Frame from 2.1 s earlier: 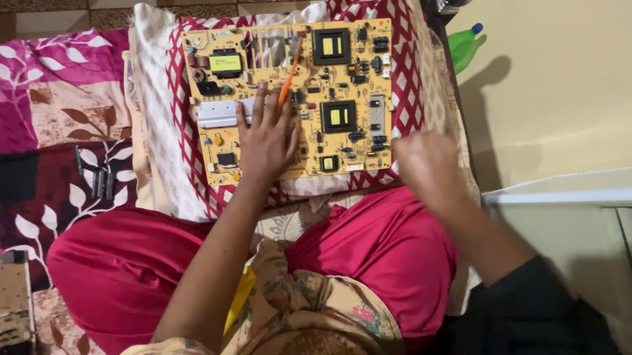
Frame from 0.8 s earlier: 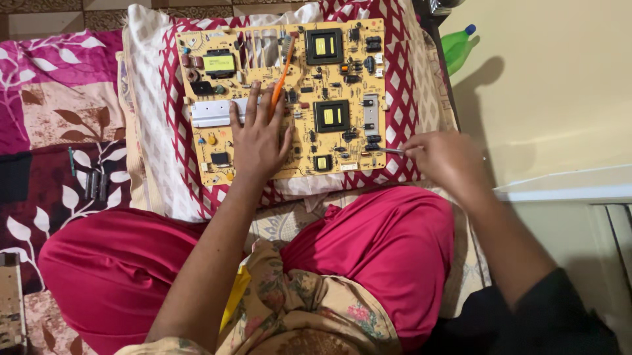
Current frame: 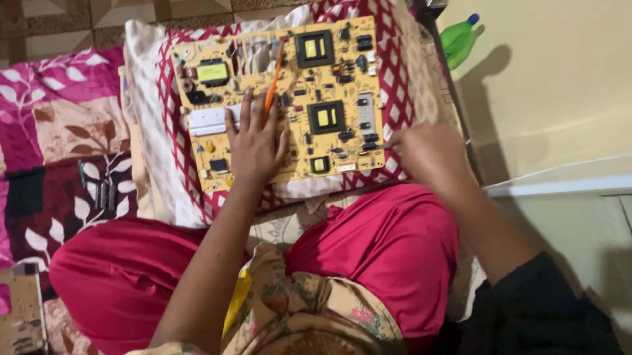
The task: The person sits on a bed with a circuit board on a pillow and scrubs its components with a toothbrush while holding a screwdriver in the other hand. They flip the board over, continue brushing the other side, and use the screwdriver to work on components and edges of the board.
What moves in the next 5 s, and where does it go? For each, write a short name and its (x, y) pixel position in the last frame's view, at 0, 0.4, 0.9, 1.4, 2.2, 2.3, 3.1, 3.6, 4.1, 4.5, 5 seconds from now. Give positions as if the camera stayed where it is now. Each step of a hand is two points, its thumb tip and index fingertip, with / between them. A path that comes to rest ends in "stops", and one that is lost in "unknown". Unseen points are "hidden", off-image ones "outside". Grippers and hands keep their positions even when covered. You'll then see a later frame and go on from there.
orange toothbrush: (275, 82) (279, 83) (280, 81) (281, 77) (281, 81) (281, 80) (275, 79) (280, 81) (278, 80) (279, 82) (314, 103)
yellow-handled screwdriver: (391, 146) (396, 149) (409, 157) (397, 163) (389, 176) (390, 177) (383, 177) (396, 169) (345, 176) (372, 168) (400, 133)
left hand: (286, 128)/(273, 95) (290, 131)/(277, 96) (290, 127)/(278, 94) (291, 125)/(279, 94) (293, 126)/(281, 95) (292, 127)/(280, 96) (287, 124)/(274, 93) (290, 127)/(279, 98) (290, 126)/(278, 94) (290, 127)/(277, 94) (303, 128)/(319, 99)
right hand: (402, 149)/(396, 145) (398, 151)/(392, 147) (409, 158)/(404, 150) (406, 175)/(404, 159) (390, 184)/(390, 163) (389, 183)/(391, 161) (382, 185)/(387, 163) (389, 180)/(394, 159) (364, 190)/(352, 172) (378, 190)/(371, 160) (389, 141)/(401, 120)

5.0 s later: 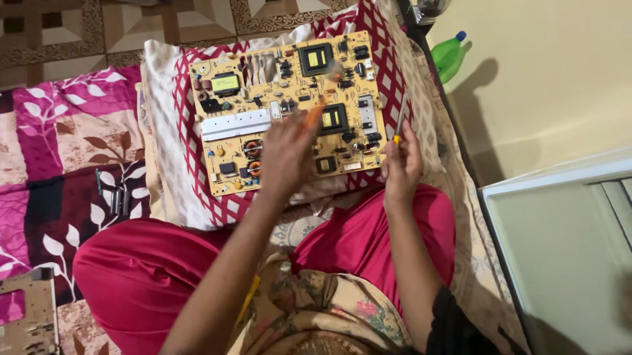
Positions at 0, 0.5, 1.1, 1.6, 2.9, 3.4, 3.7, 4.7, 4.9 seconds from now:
orange toothbrush: (317, 110) (379, 137) (415, 151) (413, 145) (410, 146) (409, 145) stops
yellow-handled screwdriver: (398, 137) (402, 147) (407, 159) (396, 158) stops
left hand: (306, 134)/(321, 107) (369, 171)/(367, 129) (348, 151)/(349, 141) (357, 155)/(345, 158) (354, 153)/(346, 156) (345, 154)/(345, 146) (349, 153)/(343, 141) (349, 155)/(354, 145) (348, 150)/(350, 141)
right hand: (388, 144)/(398, 125) (369, 150)/(369, 132) (421, 142)/(411, 129) (405, 138)/(397, 127) stops

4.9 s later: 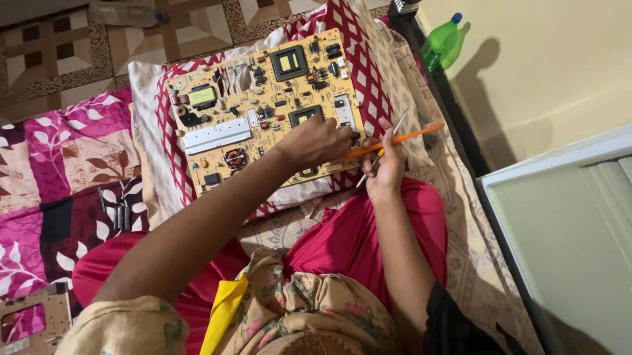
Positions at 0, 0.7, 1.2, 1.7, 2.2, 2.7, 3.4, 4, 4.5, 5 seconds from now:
left hand: (336, 149)/(337, 140) (344, 144)/(333, 158) (348, 143)/(333, 149) (342, 151)/(338, 142) (341, 150)/(328, 148) (337, 158)/(329, 140) (344, 151)/(330, 150) (351, 149)/(329, 149) (339, 151)/(336, 139) (341, 139)/(318, 149)

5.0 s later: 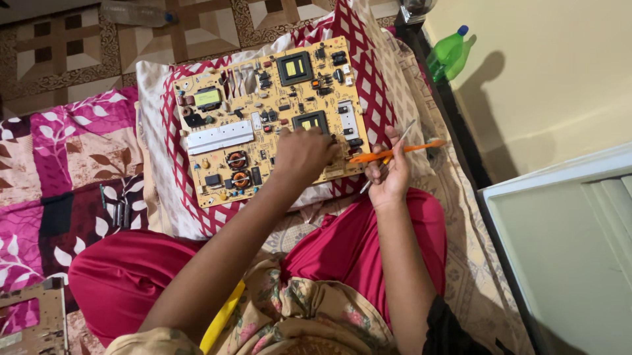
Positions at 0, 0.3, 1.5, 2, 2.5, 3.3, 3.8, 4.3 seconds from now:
small black capacitor: hidden (270, 135) (250, 130) stops
left hand: (343, 146)/(320, 155) (274, 140)/(267, 132) (256, 134)/(250, 116) (346, 163)/(350, 147) (357, 156)/(365, 144) (354, 148)/(371, 140) (359, 141)/(368, 138) (351, 146)/(365, 140)

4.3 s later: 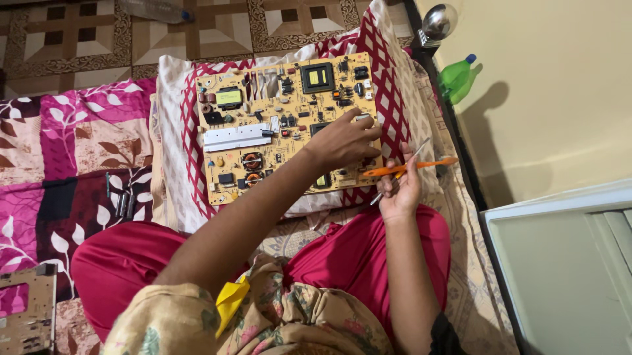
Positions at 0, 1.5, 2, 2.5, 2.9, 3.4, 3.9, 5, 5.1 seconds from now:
orange toothbrush: (409, 167) (350, 158) (340, 149) (342, 158) (341, 161) stops
yellow-handled screwdriver: (400, 173) (345, 164) (418, 167) (411, 157) (415, 155) (433, 155) (413, 153) (412, 155) (413, 159)
left hand: (361, 158)/(376, 154) (349, 172)/(343, 155) (337, 161)/(339, 134) (337, 172)/(345, 138) (337, 174)/(345, 138) (337, 174)/(345, 137) (342, 175)/(346, 139) stops
right hand: (419, 157)/(404, 145) (343, 177)/(344, 168) (422, 172)/(413, 157) (424, 159)/(409, 154) (419, 158)/(411, 151) (432, 166)/(424, 149) (422, 155)/(414, 147) (420, 153)/(408, 151) (418, 158)/(407, 156)

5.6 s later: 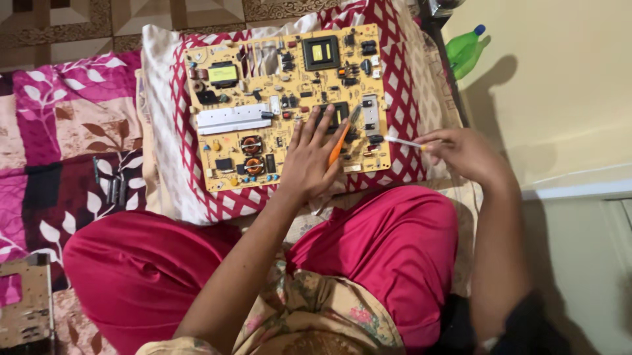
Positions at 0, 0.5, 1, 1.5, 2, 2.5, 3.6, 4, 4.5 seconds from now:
orange toothbrush: (341, 142) (390, 133) (413, 153) (394, 152) (392, 152) (398, 154) (402, 153) (401, 150) (339, 134)
yellow-handled screwdriver: (424, 147) (405, 138) (433, 138) (414, 140) (413, 139) (420, 141) (422, 141) (423, 136) (375, 129)
left hand: (340, 160)/(345, 119) (378, 164)/(371, 119) (371, 139)/(374, 136) (381, 140)/(391, 133) (384, 157)/(393, 135) (380, 156)/(384, 140) (361, 158)/(376, 139) (371, 148)/(386, 124) (345, 145)/(341, 151)
right hand: (427, 145)/(418, 139) (391, 133)/(387, 132) (435, 131)/(424, 133) (405, 137)/(394, 142) (410, 136)/(398, 135) (418, 137)/(404, 137) (425, 138)/(410, 136) (423, 134)/(411, 136) (374, 140)/(375, 117)

